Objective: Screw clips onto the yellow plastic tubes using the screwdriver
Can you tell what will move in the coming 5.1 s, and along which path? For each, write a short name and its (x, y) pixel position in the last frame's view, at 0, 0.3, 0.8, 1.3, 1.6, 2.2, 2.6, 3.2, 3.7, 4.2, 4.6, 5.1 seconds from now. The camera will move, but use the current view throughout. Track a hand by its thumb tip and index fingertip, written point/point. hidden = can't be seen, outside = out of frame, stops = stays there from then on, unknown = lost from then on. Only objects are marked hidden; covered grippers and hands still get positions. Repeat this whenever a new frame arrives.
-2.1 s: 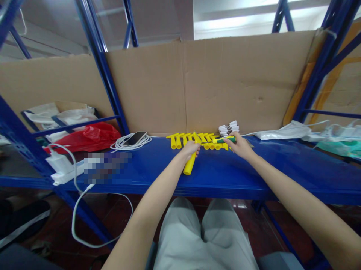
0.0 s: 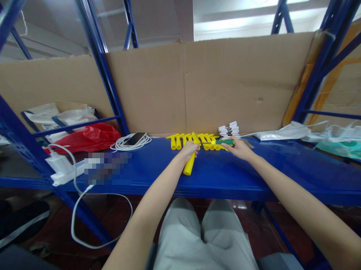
yellow T-shaped plastic tube: (191, 158) (191, 158) (192, 158) (192, 158) (192, 158) (192, 158) (192, 158) (191, 158) (195, 156) (202, 154) stops
green and yellow screwdriver: (218, 143) (218, 143) (217, 143) (218, 142) (219, 143) (219, 143) (219, 143) (219, 146) (218, 153) stops
left hand: (198, 147)/(198, 146) (198, 147)/(198, 146) (199, 147)/(198, 145) (200, 147)/(198, 146) (200, 147)/(199, 146) (200, 148)/(200, 146) (200, 147)/(200, 146) (199, 147)/(200, 147) (205, 152)/(208, 141) (204, 154)/(210, 147) (207, 153)/(212, 146) (208, 154)/(214, 147)
right hand: (222, 144)/(227, 143) (221, 145)/(226, 142) (221, 145)/(226, 140) (220, 144)/(226, 141) (221, 142)/(228, 142) (222, 142)/(229, 144) (222, 141)/(228, 144) (221, 144)/(225, 145) (220, 156)/(223, 155) (242, 145)/(237, 142) (239, 147)/(234, 144) (237, 148)/(234, 150)

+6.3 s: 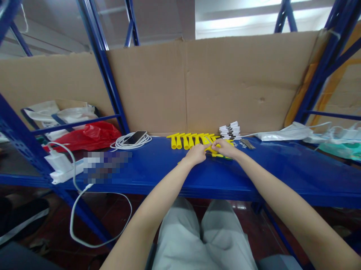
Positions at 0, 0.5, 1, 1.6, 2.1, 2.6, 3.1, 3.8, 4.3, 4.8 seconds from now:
left hand: (205, 153)/(210, 144) (205, 153)/(211, 145) (204, 146)/(207, 136) (204, 147)/(209, 134) (208, 147)/(206, 133) (208, 148)/(207, 134) (210, 148)/(206, 133) (210, 149)/(208, 138) (212, 154)/(211, 140) (212, 151)/(212, 138)
right hand: (213, 147)/(212, 149) (213, 148)/(213, 149) (212, 141)/(214, 138) (222, 133)/(221, 134) unknown

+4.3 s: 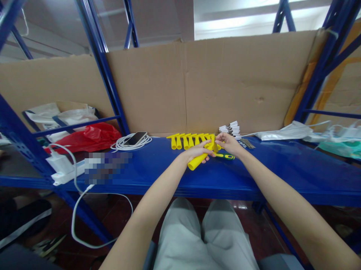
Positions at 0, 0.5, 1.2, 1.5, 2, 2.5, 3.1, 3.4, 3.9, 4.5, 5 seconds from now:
yellow T-shaped plastic tube: (202, 156) (201, 154) (197, 150) (196, 151) stops
green and yellow screwdriver: (221, 155) (221, 155) (221, 155) (219, 155) (221, 150) (222, 141) (221, 142) (221, 142) (221, 138) stops
left hand: (212, 154)/(211, 140) (212, 151)/(212, 138) (207, 142)/(202, 132) (202, 145)/(197, 135) (202, 148)/(196, 138) (204, 149)/(199, 138) (205, 150)/(200, 138) (205, 151)/(199, 138) (204, 150)/(199, 138) stops
right hand: (215, 141)/(217, 139) (213, 138)/(218, 137) (217, 139)/(217, 137) (218, 155)/(219, 153) (223, 152)/(220, 149) (224, 144)/(223, 139) (224, 145)/(222, 140) (223, 145)/(221, 140) (223, 135)/(224, 133) (225, 130)/(229, 132) (224, 131)/(227, 134)

